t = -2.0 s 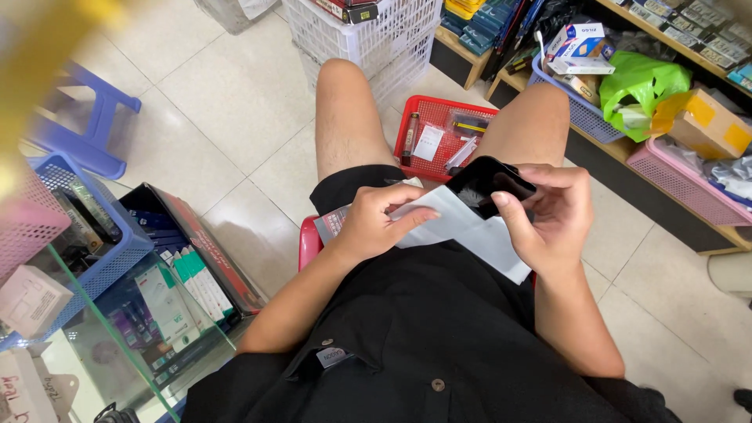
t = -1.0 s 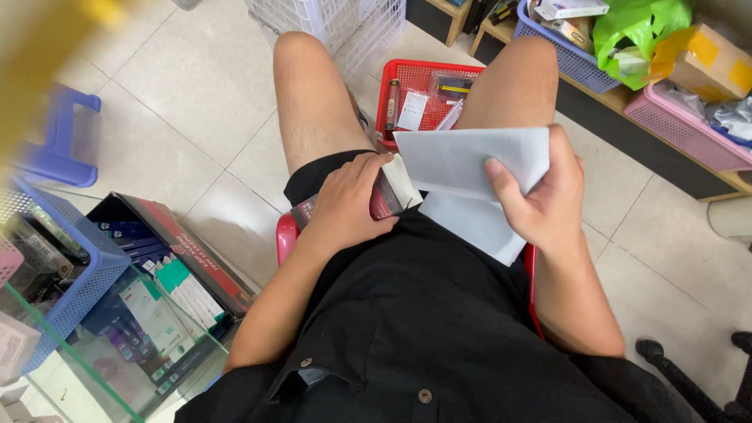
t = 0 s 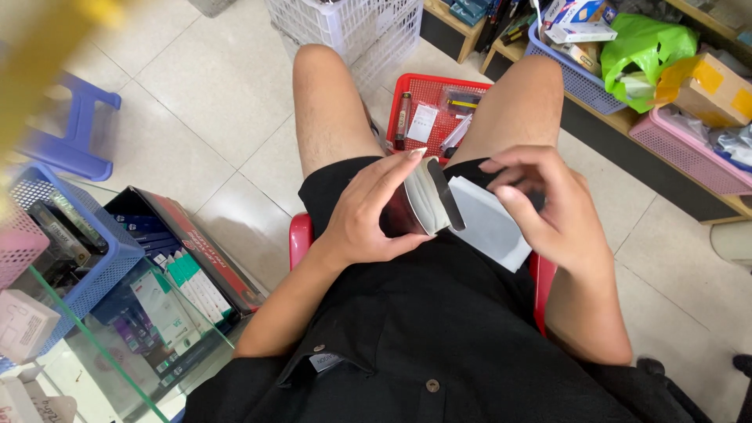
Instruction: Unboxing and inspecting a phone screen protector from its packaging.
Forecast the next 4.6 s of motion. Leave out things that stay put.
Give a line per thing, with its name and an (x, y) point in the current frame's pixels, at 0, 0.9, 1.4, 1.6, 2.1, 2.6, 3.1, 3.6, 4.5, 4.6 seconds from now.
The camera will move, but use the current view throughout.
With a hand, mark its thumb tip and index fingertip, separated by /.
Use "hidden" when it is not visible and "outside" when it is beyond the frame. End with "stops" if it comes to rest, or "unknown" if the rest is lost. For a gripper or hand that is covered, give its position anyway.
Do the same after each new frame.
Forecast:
red and black screen protector box: (409, 202) (387, 224) (341, 237) stops
white protective sleeve: (488, 223) (512, 198) (410, 229) (396, 257) (449, 270) (422, 218) (428, 224) (366, 189) (346, 194) (344, 198)
black glass screen protector: hidden hidden hidden hidden hidden (545, 258) (452, 242) (397, 201) (384, 205) (386, 208)
left hand: (429, 233)/(414, 153) (409, 234)/(411, 181) (429, 269)/(398, 209) (418, 298)/(412, 220) (443, 320)/(464, 261) (431, 235)/(459, 222) (424, 267)/(463, 245) (357, 208)/(443, 199) (348, 210)/(407, 191) (349, 216)/(411, 200)
right hand: (510, 188)/(511, 157) (508, 192)/(513, 152) (452, 217)/(443, 184) (458, 215)/(455, 182) (451, 286)/(452, 272) (656, 228)/(649, 211) (485, 200)/(488, 190) (450, 286)/(462, 226) (419, 331)/(371, 273) (420, 324)/(374, 266)

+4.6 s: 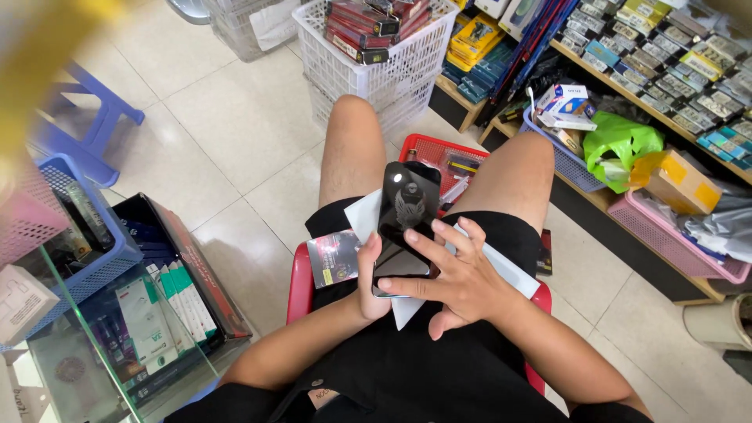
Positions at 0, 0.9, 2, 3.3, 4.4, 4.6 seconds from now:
red and black screen protector box: (335, 256) (335, 256) (335, 256) (409, 232) (418, 230) (417, 227)
white protective sleeve: (365, 217) (434, 254) (449, 238) (501, 231) (508, 233) (499, 237)
black glass screen protector: (405, 229) (495, 234) (522, 215) hidden hidden hidden
left hand: (369, 233)/(427, 226) (441, 258)/(454, 246) (440, 241)/(436, 227) (429, 253)/(423, 188) (440, 253)/(438, 183) (438, 252)/(433, 182)
right hand: (430, 340)/(389, 282) (539, 214)/(535, 214) (562, 211)/(582, 207) (532, 251)/(555, 231) (535, 245)/(564, 237) (526, 251)/(555, 249)

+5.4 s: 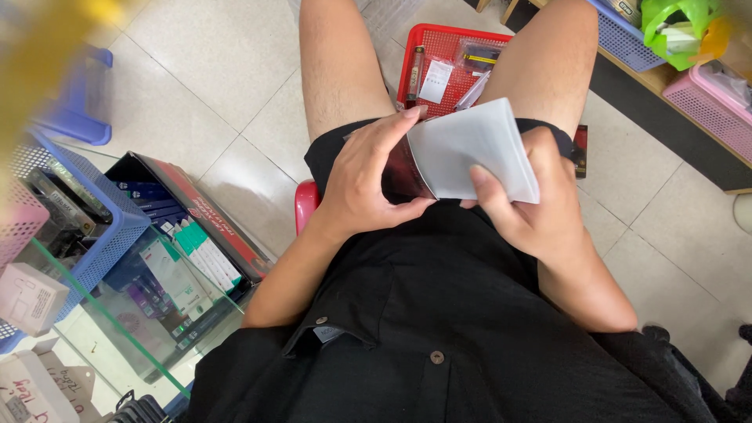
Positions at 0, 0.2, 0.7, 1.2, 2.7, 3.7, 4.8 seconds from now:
red and black screen protector box: (402, 168) (405, 167) (401, 159) (394, 163) (293, 258) stops
white protective sleeve: (470, 153) (439, 155) hidden hidden hidden hidden hidden
white protective sleeve: (521, 214) (521, 214) (500, 185) (519, 173) (483, 226) (452, 204) (344, 143)
black glass screen protector: hidden hidden hidden hidden hidden (481, 235) (402, 166)
left hand: (432, 194)/(408, 111) (436, 198)/(409, 107) (413, 188)/(408, 94) (406, 199)/(395, 114) (469, 284)/(490, 194) (438, 244)/(493, 214) (360, 163)/(413, 149)
right hand: (475, 172)/(504, 158) (487, 213)/(535, 136) (468, 156)/(471, 109) (500, 161)/(507, 125) (458, 245)/(459, 230) (517, 179)/(530, 167) (412, 283)/(382, 224)

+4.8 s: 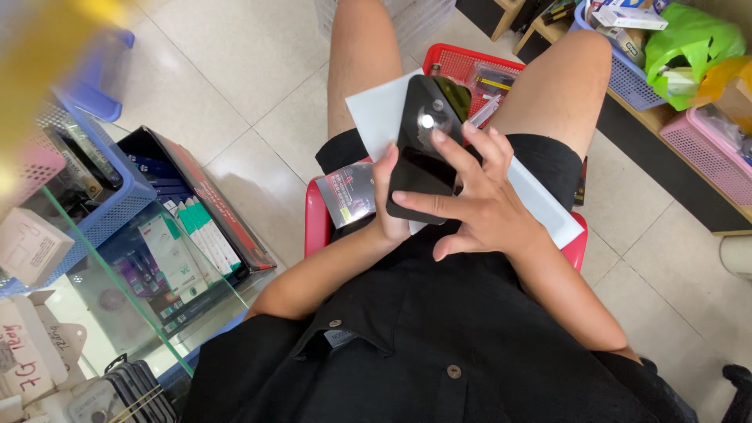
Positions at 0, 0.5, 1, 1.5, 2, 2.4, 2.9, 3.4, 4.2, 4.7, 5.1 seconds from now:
red and black screen protector box: (349, 193) (349, 193) (349, 193) (349, 193) (349, 193) (349, 193) (349, 193) (349, 193) (349, 193) (349, 193) (428, 156)
white protective sleeve: (380, 118) (419, 141) (457, 148) (457, 174) (460, 199) (469, 188) (447, 174) (455, 182) (460, 173) (473, 172) (520, 148)
black glass screen protector: (428, 149) (455, 184) (487, 171) (631, 165) (600, 154) (646, 170) (622, 169) (619, 169) (554, 142) hidden hidden
left hand: (386, 146)/(437, 137) (416, 167)/(471, 189) (456, 186)/(468, 162) (435, 175)/(438, 165) (454, 192)/(444, 190) (456, 188)/(457, 176) (452, 179)/(452, 169) (455, 187)/(451, 175) (456, 178)/(454, 162) (452, 164)/(448, 150) (438, 165)/(438, 140)
right hand: (428, 257)/(404, 200) (499, 203)/(456, 140) (530, 145)/(527, 152) outside/(727, 163) (703, 158)/(669, 156) outside/(736, 170) outside/(748, 168) (751, 188)/(709, 164) (610, 139)/(650, 114) (479, 206)/(498, 156) (523, 162)/(537, 147)

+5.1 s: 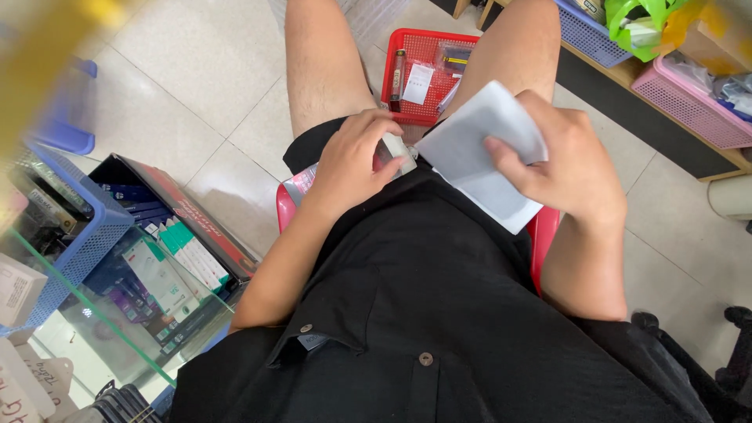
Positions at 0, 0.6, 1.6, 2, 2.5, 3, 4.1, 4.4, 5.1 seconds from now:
red and black screen protector box: (382, 157) (376, 168) (384, 163) (383, 162) (389, 151) (381, 164) (385, 156) (386, 156) (322, 178)
white protective sleeve: (482, 139) (490, 161) (479, 189) (481, 176) hidden hidden hidden hidden hidden
white protective sleeve: (505, 206) (505, 206) (505, 206) (505, 206) (505, 206) (494, 194) (499, 197) (498, 199) (504, 208)
left hand: (405, 161)/(402, 137) (413, 188)/(381, 111) (422, 186)/(368, 104) (419, 187)/(387, 110) (420, 195)/(401, 103) (389, 196)/(383, 121) (413, 181)/(389, 102) (417, 183)/(399, 106) (424, 195)/(427, 138)
right hand: (485, 153)/(498, 136) (525, 168)/(565, 139) (504, 199)/(511, 197) (500, 190)/(527, 168) (481, 148)/(482, 114) (475, 166)/(486, 145) (478, 195)/(477, 159) (476, 201)/(477, 165) (494, 179)/(501, 139)

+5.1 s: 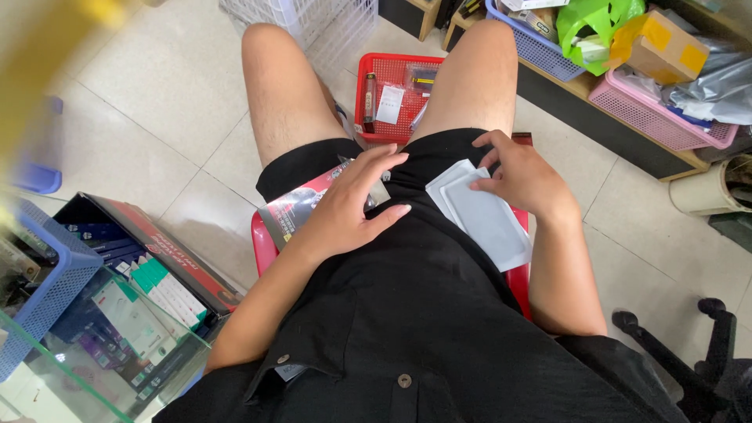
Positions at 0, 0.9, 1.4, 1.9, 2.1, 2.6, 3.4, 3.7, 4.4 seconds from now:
white protective sleeve: (484, 215) (368, 200) (397, 243) (411, 246) (408, 216) (385, 194) (311, 123) (308, 131) (362, 163)
black glass screen protector: hidden hidden hidden hidden (465, 198) (411, 211) (372, 152) (369, 153) (402, 197)
left hand: (406, 208)/(404, 154) (390, 217)/(365, 155) (402, 256)/(417, 183) (423, 270)/(436, 211) (409, 256)/(421, 212) (386, 212)/(436, 164) (332, 148)/(400, 126) (330, 148)/(388, 141) (371, 171)/(427, 190)
right hand: (473, 187)/(477, 148) (433, 186)/(431, 150) (418, 236)/(418, 225) (431, 233)/(430, 214) (518, 182)/(526, 172) (442, 163)/(443, 150) (383, 270)/(360, 238) (384, 282)/(352, 236) (435, 216)/(397, 147)

